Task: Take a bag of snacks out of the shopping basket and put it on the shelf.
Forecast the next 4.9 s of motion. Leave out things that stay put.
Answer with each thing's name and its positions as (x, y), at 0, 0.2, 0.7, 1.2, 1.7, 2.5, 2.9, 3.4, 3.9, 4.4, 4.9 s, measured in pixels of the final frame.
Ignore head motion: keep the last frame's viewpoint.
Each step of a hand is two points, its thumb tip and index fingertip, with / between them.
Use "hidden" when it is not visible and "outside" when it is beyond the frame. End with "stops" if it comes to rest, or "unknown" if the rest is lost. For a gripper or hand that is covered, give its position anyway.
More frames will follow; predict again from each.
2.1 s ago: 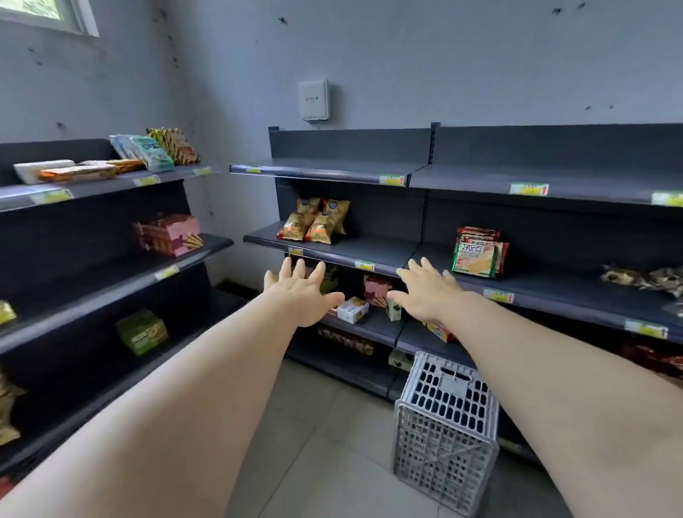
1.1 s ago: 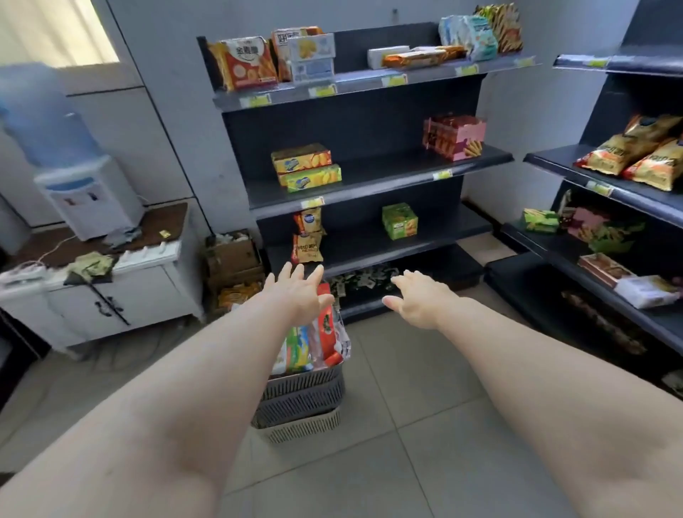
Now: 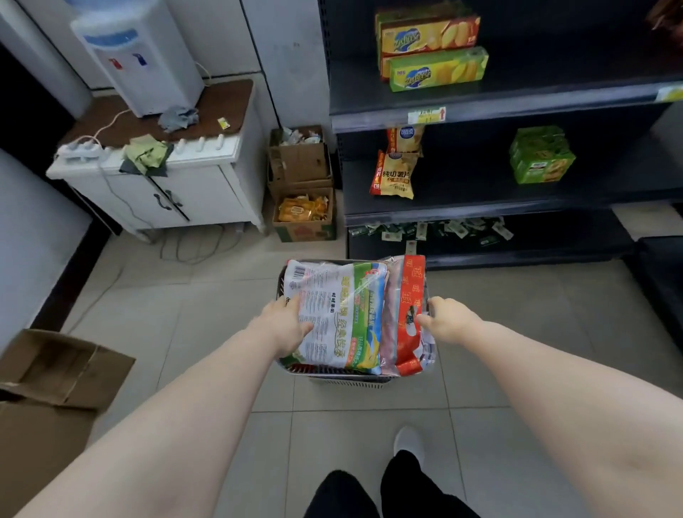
gray plastic shopping basket: (350, 352) (350, 352) (350, 352) (350, 355) (348, 352) (383, 314) (455, 331) (615, 441) outside outside outside
left hand: (312, 320)/(298, 295) (316, 318)/(295, 292) (300, 303)/(272, 302) (308, 301)/(284, 298) (308, 288)/(277, 291) (346, 236)/(329, 232) (451, 240)/(417, 227) outside/(625, 315) outside outside outside
right hand: (417, 314)/(427, 312) (411, 314)/(419, 309) (405, 300)/(430, 298) (393, 293)/(423, 286) (392, 292)/(416, 287) (449, 276)/(486, 281) (564, 323)/(581, 334) outside outside outside unknown

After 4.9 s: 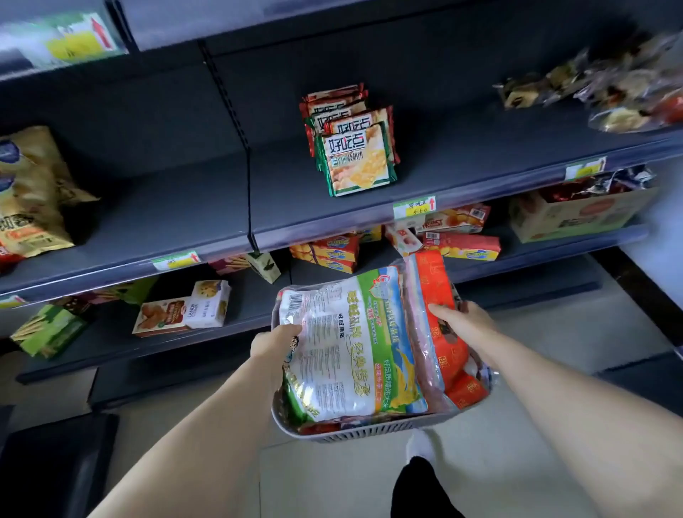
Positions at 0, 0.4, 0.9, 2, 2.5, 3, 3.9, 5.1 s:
gray plastic shopping basket: (376, 368) (396, 357) (394, 346) stops
large orange rice cracker bag with handle: (379, 340) (379, 340) (396, 311) (395, 316) (382, 315) (252, 343) (219, 407) hidden
left hand: (301, 328)/(292, 339) (349, 324)/(344, 330) (343, 323)/(331, 301) (368, 333)/(363, 310) (370, 372)/(355, 307) (315, 416)/(300, 343) (171, 358)/(158, 358) outside
right hand: (426, 302)/(438, 311) (435, 291)/(455, 291) (436, 300)/(467, 267) (460, 312)/(468, 314) (397, 307)/(407, 304) (282, 279)/(288, 268) (310, 362)/(362, 297) outside

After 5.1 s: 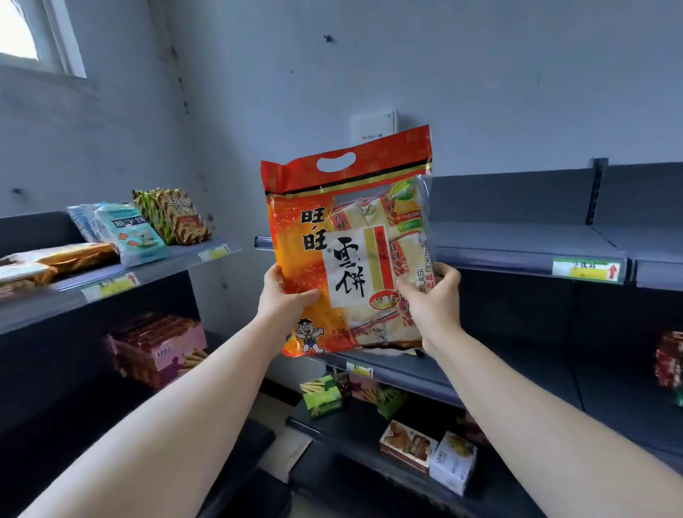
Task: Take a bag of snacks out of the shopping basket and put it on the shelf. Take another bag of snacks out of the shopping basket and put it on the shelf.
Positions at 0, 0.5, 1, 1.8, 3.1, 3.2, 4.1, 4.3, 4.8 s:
large orange rice cracker bag with handle: (350, 248) (323, 174) (327, 174) (313, 196) (312, 194) (312, 194) hidden hidden hidden
left hand: (319, 288)/(283, 266) (313, 226)/(267, 188) (314, 210)/(278, 180) (312, 221)/(301, 213) (427, 280)/(440, 265) (443, 305)/(460, 289) outside outside outside
right hand: (398, 273)/(429, 265) (365, 206)/(379, 196) (350, 219)/(367, 195) (340, 226)/(359, 213) (458, 292)/(482, 275) (490, 327)/(520, 313) outside outside outside

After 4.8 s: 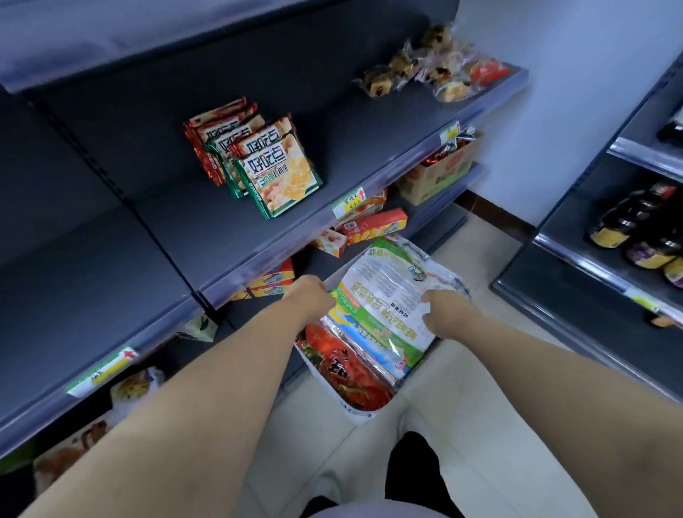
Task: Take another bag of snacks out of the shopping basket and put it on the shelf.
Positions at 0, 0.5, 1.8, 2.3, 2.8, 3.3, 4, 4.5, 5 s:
large orange rice cracker bag with handle: (391, 305) (388, 303) (361, 316) (290, 349) (318, 353) (369, 378) (339, 505) outside hidden
left hand: (332, 297)/(322, 289) (376, 288)/(364, 284) (417, 354)/(337, 295) (265, 340)/(248, 337) (292, 375)/(265, 371) (376, 409)/(329, 406) outside outside unknown
right hand: (430, 311)/(423, 295) (445, 277)/(444, 261) (406, 280)/(404, 281) (358, 323)/(350, 324) (413, 417)/(419, 435) (476, 465)/(464, 483) (425, 503)/(417, 492) outside unknown

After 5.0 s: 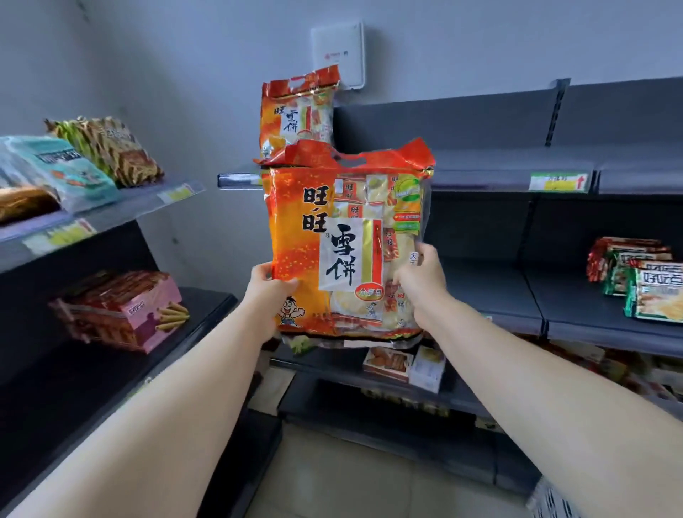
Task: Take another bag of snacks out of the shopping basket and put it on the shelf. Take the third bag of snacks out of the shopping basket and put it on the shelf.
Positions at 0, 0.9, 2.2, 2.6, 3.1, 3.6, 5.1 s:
large orange rice cracker bag with handle: (346, 248) (284, 93) (286, 133) stops
small red rice cracker bag: outside outside outside outside outside outside (657, 483)
left hand: (298, 279)/(281, 266) (256, 130)/(228, 101) (340, 153)/(349, 126) (451, 232)/(458, 209) (611, 349)/(624, 327) (670, 390)/(666, 382) (622, 402)/(622, 400)
right hand: (400, 266)/(410, 241) (300, 131)/(330, 90) (357, 159)/(373, 136) (513, 247)/(541, 224) outside outside (671, 453)/outside

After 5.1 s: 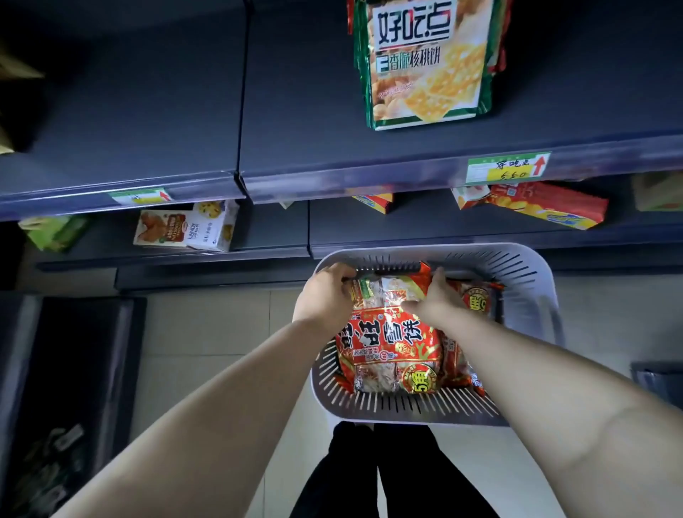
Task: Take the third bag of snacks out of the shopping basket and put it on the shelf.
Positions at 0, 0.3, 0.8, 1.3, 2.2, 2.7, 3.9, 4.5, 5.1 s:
small red rice cracker bag: (386, 333) (389, 334) (409, 338) (408, 317) outside outside hidden hidden hidden
left hand: (339, 281)/(353, 266) (333, 294)/(349, 278) (317, 337)/(323, 320) (316, 322)/(277, 312) outside unknown
right hand: (407, 301)/(444, 266) (426, 296)/(428, 298) (478, 308)/(480, 304) (527, 376)/(507, 371) outside/(534, 511) outside unknown

